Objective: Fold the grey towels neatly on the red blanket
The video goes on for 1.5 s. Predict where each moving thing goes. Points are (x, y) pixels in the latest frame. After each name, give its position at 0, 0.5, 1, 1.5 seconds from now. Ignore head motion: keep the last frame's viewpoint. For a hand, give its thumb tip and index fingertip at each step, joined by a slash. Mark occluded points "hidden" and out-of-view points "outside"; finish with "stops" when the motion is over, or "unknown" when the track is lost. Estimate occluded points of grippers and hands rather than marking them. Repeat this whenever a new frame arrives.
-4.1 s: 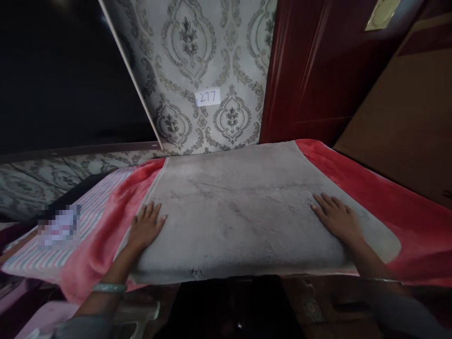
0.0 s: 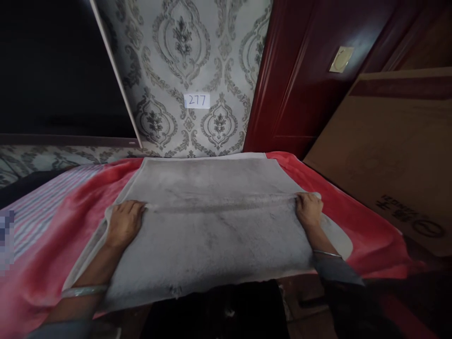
grey towel: (218, 205) (218, 209) (231, 243) (228, 201)
left hand: (143, 209)/(145, 208) (138, 212)/(137, 214) (61, 220)/(65, 222) unknown
right hand: (298, 199)/(293, 195) (303, 204)/(295, 201) (402, 216)/(386, 209) (374, 146)/(360, 138)

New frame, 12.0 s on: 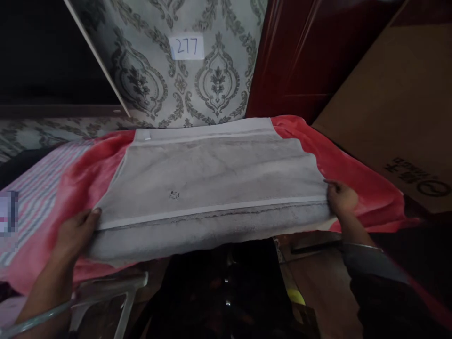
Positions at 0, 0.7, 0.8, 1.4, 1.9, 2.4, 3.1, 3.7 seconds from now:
left hand: (99, 209)/(97, 220) (98, 217)/(95, 226) (98, 218)/(96, 227) (95, 219)/(94, 226) (95, 222)/(92, 231) (96, 223)/(93, 231) (146, 227)/(149, 225) (125, 170)/(132, 167)
right hand: (330, 185)/(322, 183) (237, 212)/(231, 206) (238, 211)/(232, 206) (240, 209)/(234, 210) (240, 213)/(237, 215) (199, 212)/(194, 214) (188, 218)/(187, 220) (158, 241)/(145, 222)

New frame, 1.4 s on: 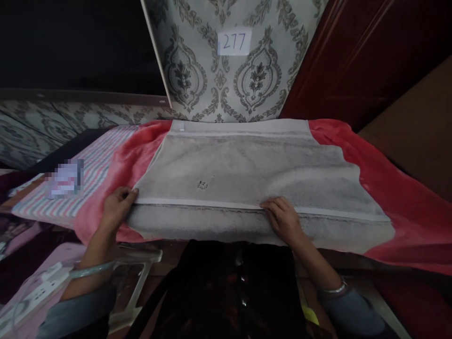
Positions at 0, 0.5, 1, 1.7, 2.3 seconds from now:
left hand: (137, 191)/(135, 197) (136, 193)/(133, 201) (137, 194)/(134, 201) (176, 207)/(178, 205) (163, 154)/(168, 151)
right hand: (266, 208)/(259, 207) (265, 211)/(262, 212) (225, 202)/(220, 203) (214, 206)/(212, 208) (185, 221)/(176, 202)

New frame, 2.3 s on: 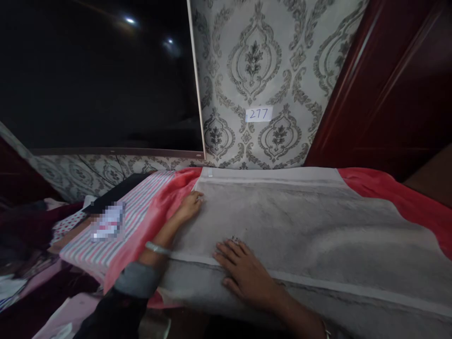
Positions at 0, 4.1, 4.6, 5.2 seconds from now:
grey towel: (286, 228) (255, 215) (254, 212) (263, 213)
right hand: (222, 285)/(212, 256) (380, 197)/(379, 201) (382, 197)/(377, 199) (364, 226)/(360, 212)

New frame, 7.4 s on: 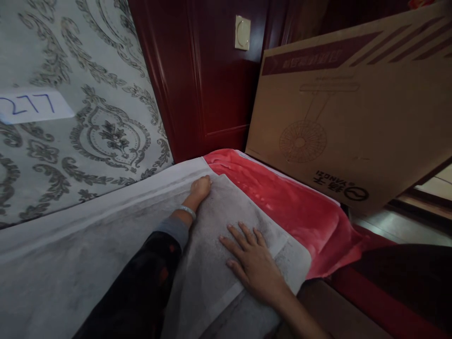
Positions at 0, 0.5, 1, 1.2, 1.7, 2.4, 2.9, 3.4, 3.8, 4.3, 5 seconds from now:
grey towel: (152, 259) (141, 268) (140, 276) (142, 272) (96, 327) (97, 329) (96, 338) outside outside outside outside
left hand: (210, 181)/(209, 181) (188, 192)/(185, 194) (156, 206)/(154, 207) (156, 216)/(160, 208) outside outside outside outside outside unknown
right hand: (227, 260)/(218, 238) (228, 260)/(219, 239) (230, 258)/(222, 238) (231, 258)/(224, 238) (227, 300)/(217, 284) (224, 312)/(215, 317) outside outside outside outside outside

